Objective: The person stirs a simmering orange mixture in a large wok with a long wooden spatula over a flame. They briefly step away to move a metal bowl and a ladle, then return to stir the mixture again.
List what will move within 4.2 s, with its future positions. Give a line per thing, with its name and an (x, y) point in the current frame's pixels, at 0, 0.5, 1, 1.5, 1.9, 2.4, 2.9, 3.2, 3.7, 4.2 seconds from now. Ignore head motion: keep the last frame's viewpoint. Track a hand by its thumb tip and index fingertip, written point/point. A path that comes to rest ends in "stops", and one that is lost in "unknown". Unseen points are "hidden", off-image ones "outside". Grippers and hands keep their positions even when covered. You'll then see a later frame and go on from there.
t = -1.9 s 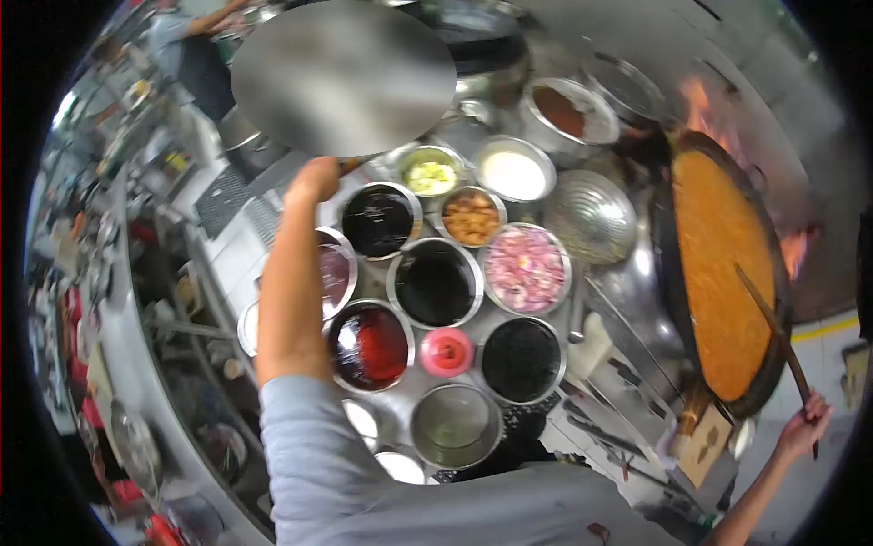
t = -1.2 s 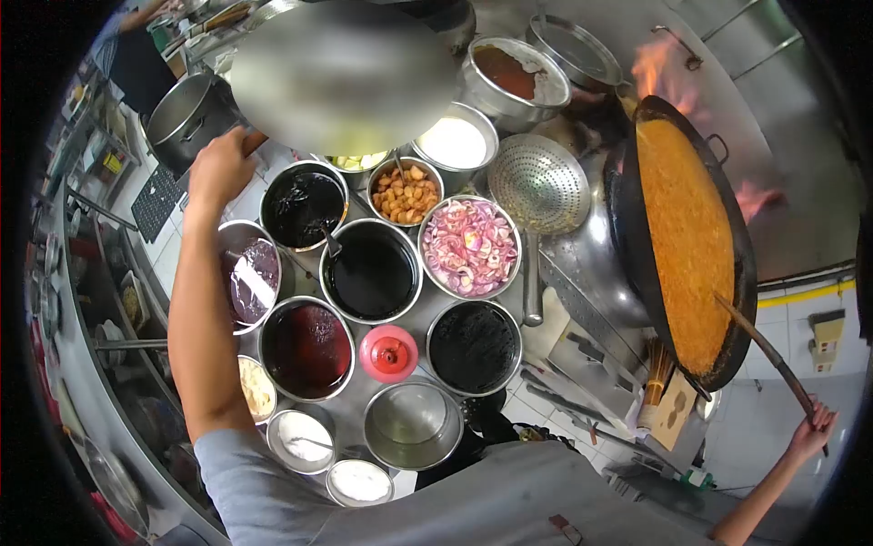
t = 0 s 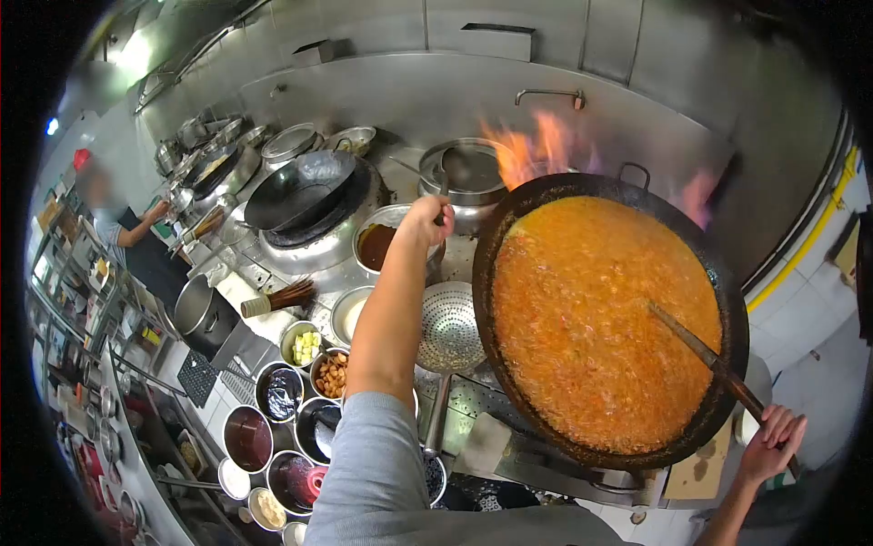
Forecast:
long wooden-handled spatula: (723, 371) (725, 378) (730, 392) (725, 380) (721, 374) (706, 357) (731, 370) (771, 372) (767, 343) (727, 395)
long metal ladle with wooden grip: (445, 184) (459, 185) (475, 175) (326, 169) (220, 294) (264, 326) (270, 324) (263, 340) stops
left hand: (447, 199)/(446, 204) (450, 188)/(465, 196) (474, 197)/(476, 205) (276, 263)/(271, 235) (207, 368)/(200, 345) (239, 376)/(236, 358) (242, 383)/(239, 366) (214, 373)/(203, 346) unknown
right hand: (805, 419)/(783, 442) (800, 423)/(778, 444) (794, 430)/(771, 450) (796, 418)/(777, 440) (799, 408)/(781, 431) (792, 387)/(772, 411) (825, 391)/(807, 422) unknown

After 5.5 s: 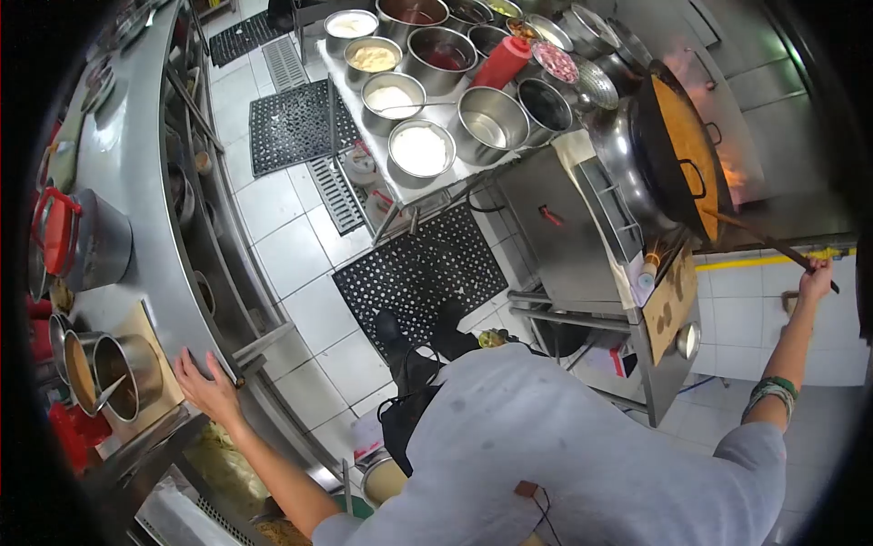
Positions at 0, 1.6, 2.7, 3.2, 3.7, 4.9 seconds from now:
long wooden-handled spatula: (773, 243) (768, 239) (745, 233) (751, 216) (764, 239) (758, 233)
left hand: (206, 354)/(183, 349) (211, 353)/(178, 354) (351, 281)/(319, 266) (528, 269)/(515, 259) (497, 258)/(488, 256) (709, 207)/(709, 196)
right hand: (829, 256)/(823, 266) (815, 248)/(803, 239) (766, 259)/(753, 258) (762, 234)/(749, 235) (793, 267)/(784, 273) (780, 269)/(770, 267)

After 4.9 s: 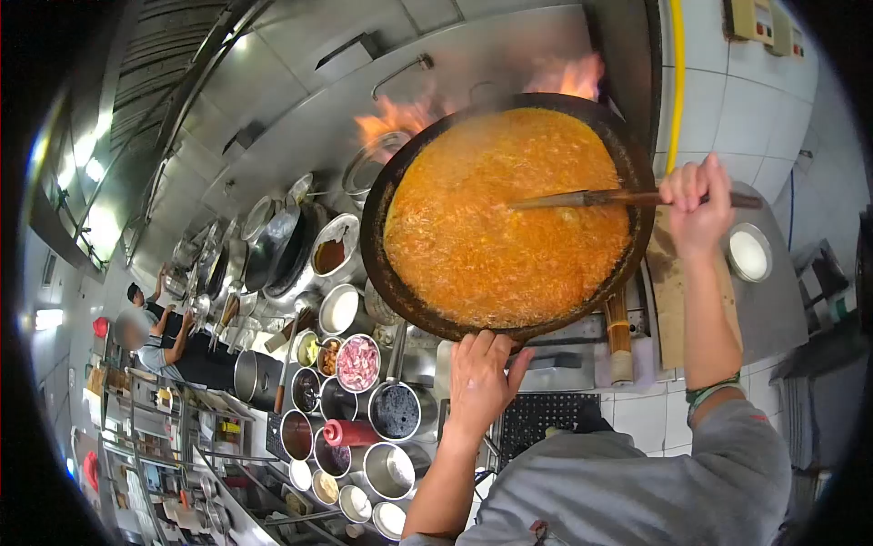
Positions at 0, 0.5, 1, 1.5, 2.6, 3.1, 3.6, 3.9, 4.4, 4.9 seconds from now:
long wooden-handled spatula: (628, 198) (546, 242) (648, 122) (665, 102) (444, 277) (542, 227) (619, 189) (653, 172) (603, 243) (563, 208)
right hand: (719, 156)/(706, 191) (570, 244)/(575, 270) (641, 54)/(668, 107) outside (541, 268)/(543, 286) unknown

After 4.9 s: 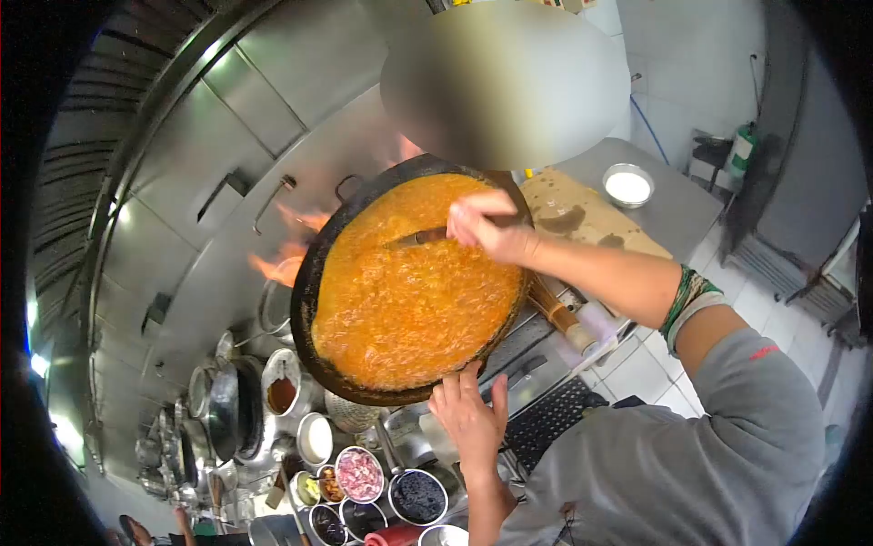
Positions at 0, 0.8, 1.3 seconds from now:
long wooden-handled spatula: (447, 232) (580, 117) (541, 223)
right hand: (455, 209)/(473, 237) (586, 3)/(617, 32) (593, 174)/(595, 203)

